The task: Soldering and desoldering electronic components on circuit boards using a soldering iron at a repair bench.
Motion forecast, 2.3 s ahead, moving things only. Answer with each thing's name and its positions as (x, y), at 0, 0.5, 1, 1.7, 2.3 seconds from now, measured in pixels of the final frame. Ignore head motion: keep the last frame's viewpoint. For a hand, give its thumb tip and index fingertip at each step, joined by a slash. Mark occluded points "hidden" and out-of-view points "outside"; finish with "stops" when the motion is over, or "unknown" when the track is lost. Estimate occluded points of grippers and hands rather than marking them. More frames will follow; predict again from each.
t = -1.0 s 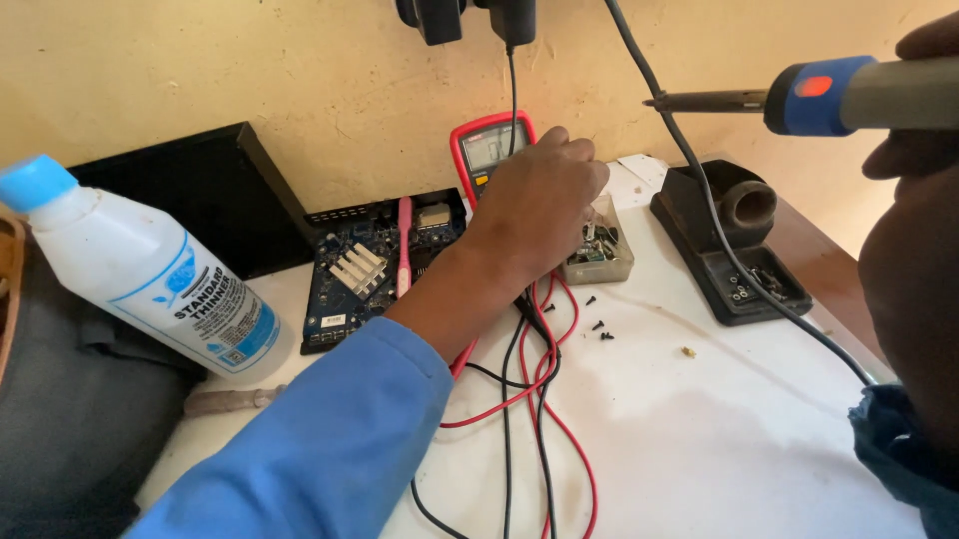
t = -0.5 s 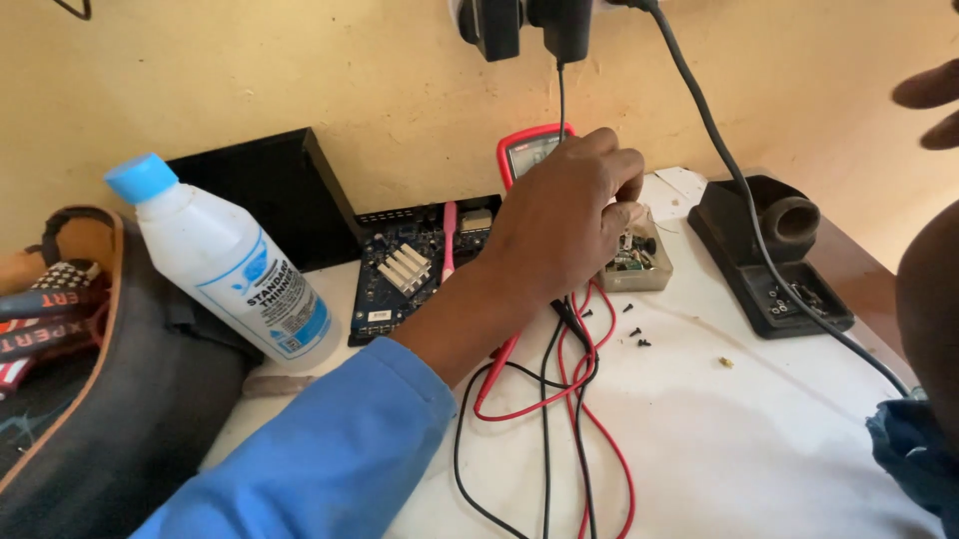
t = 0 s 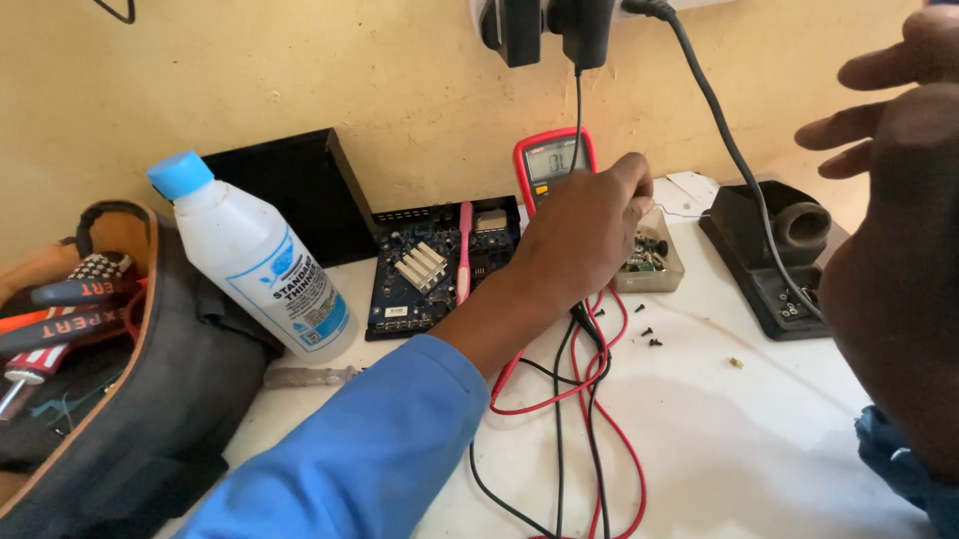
blue and grey soldering iron: hidden (741, 157) (578, 293) (490, 308) (536, 291)
thin solder wire: (674, 210) hidden hidden hidden (388, 386)
left hand: (645, 201)/(638, 209) (577, 263)/(597, 283) (419, 395)/(445, 399) (380, 400)/(386, 419) (364, 405)/(390, 425)
right hand: (945, 102)/(899, 29) (666, 271)/(733, 210) (569, 353)/(594, 335) (495, 450)/(500, 355) (517, 389)/(514, 362)

